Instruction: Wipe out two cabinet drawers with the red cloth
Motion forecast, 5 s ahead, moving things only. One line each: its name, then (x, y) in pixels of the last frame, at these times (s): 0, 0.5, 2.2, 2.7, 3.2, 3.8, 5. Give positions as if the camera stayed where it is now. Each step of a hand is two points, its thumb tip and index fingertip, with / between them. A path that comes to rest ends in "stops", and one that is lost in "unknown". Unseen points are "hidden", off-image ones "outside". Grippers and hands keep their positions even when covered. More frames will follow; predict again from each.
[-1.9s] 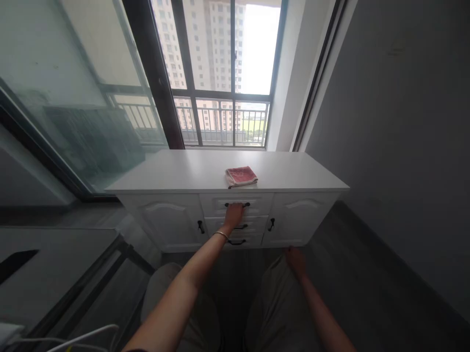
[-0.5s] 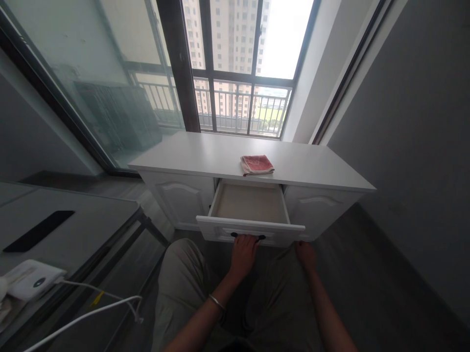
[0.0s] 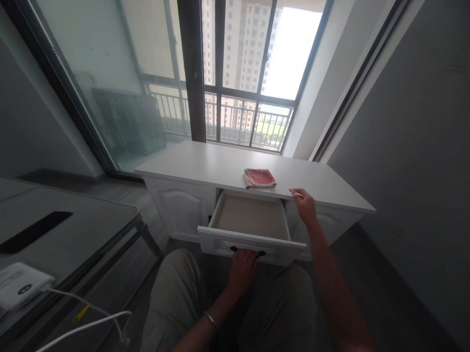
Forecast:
red patterned cloth: (260, 178) (260, 177) (234, 200) hidden hidden (229, 228) (246, 204)
left hand: (254, 258)/(257, 256) (253, 259)/(258, 256) (183, 280)/(181, 261) (183, 279)/(182, 263) stops
right hand: (291, 190)/(288, 190) (248, 197)/(249, 173) (238, 206)/(227, 202) unknown

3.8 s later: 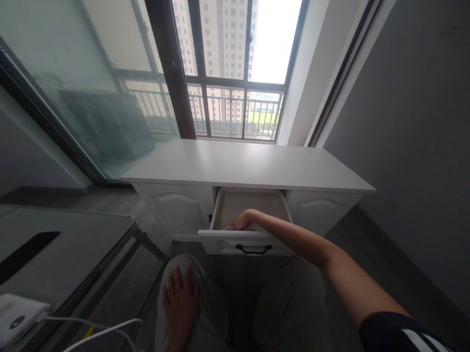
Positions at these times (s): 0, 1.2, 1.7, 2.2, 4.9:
red patterned cloth: (232, 227) (247, 199) (250, 211) (255, 227) (271, 224)
right hand: (238, 237)/(235, 239) (250, 203)/(242, 195) unknown

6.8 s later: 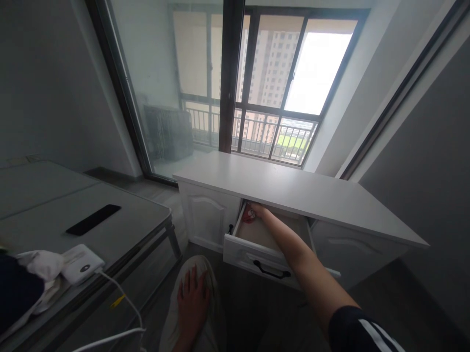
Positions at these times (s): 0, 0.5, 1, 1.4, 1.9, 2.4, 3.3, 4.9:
red patterned cloth: hidden (248, 218) (239, 230) (240, 230) (239, 230) (245, 231) (301, 255) (296, 225)

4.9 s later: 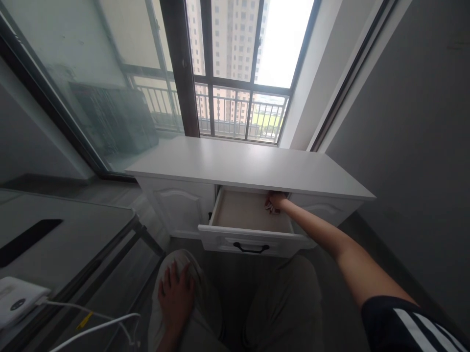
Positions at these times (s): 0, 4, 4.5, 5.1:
red patterned cloth: (272, 202) (246, 211) (308, 226) (307, 227)
left hand: (187, 280)/(185, 266) (187, 279)/(185, 267) (187, 279)/(186, 267) (206, 267)/(208, 256)
right hand: (275, 209)/(272, 205) (254, 204)/(252, 205) (319, 230)/(314, 222) (321, 236)/(320, 224)

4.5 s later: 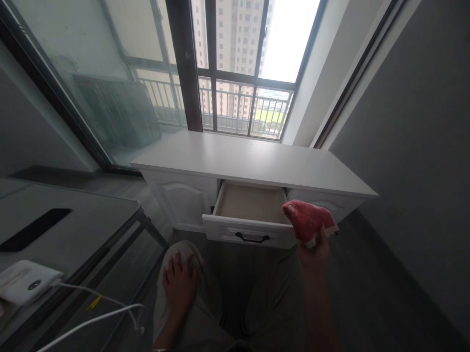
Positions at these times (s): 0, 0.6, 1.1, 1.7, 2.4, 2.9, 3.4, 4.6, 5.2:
red patterned cloth: (309, 221) (309, 221) (307, 228) (302, 227) (304, 227) (304, 231) (311, 241) (312, 250) (306, 241)
white drawer with black handle: (253, 222) (253, 222) (251, 222) (252, 216) (253, 196) stops
white drawer with black handle: hidden hidden hidden hidden (251, 216) (251, 216) (251, 216) (248, 217) (247, 228)
left hand: (191, 268)/(189, 257) (209, 257)/(210, 247) (263, 243)/(259, 242) (261, 234)/(256, 239) (261, 202)/(258, 204) (261, 200)/(258, 200) (260, 200)/(258, 201) (253, 229)/(252, 221) (250, 248)/(251, 242)
right hand: (319, 225)/(315, 218) (321, 230)/(321, 219) (322, 237)/(320, 224) (315, 233)/(313, 222) (317, 234)/(315, 225) (316, 235)/(312, 230) (323, 247)/(317, 239) (320, 252)/(315, 246) (318, 242)/(310, 235)

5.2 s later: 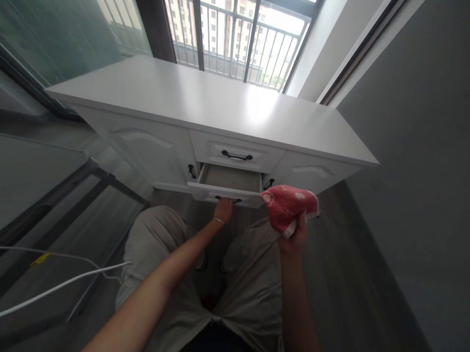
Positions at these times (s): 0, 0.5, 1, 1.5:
red patterned cloth: (289, 207) (296, 211) (275, 203) (248, 192)
white drawer with black handle: (229, 191) (226, 206) stops
left hand: (231, 210)/(232, 204) (229, 232)/(230, 222) (229, 238)/(232, 222) (231, 241)/(233, 223)
right hand: (302, 210)/(295, 201) (305, 220)/(307, 210) (285, 207)/(283, 199) (254, 188)/(254, 185)

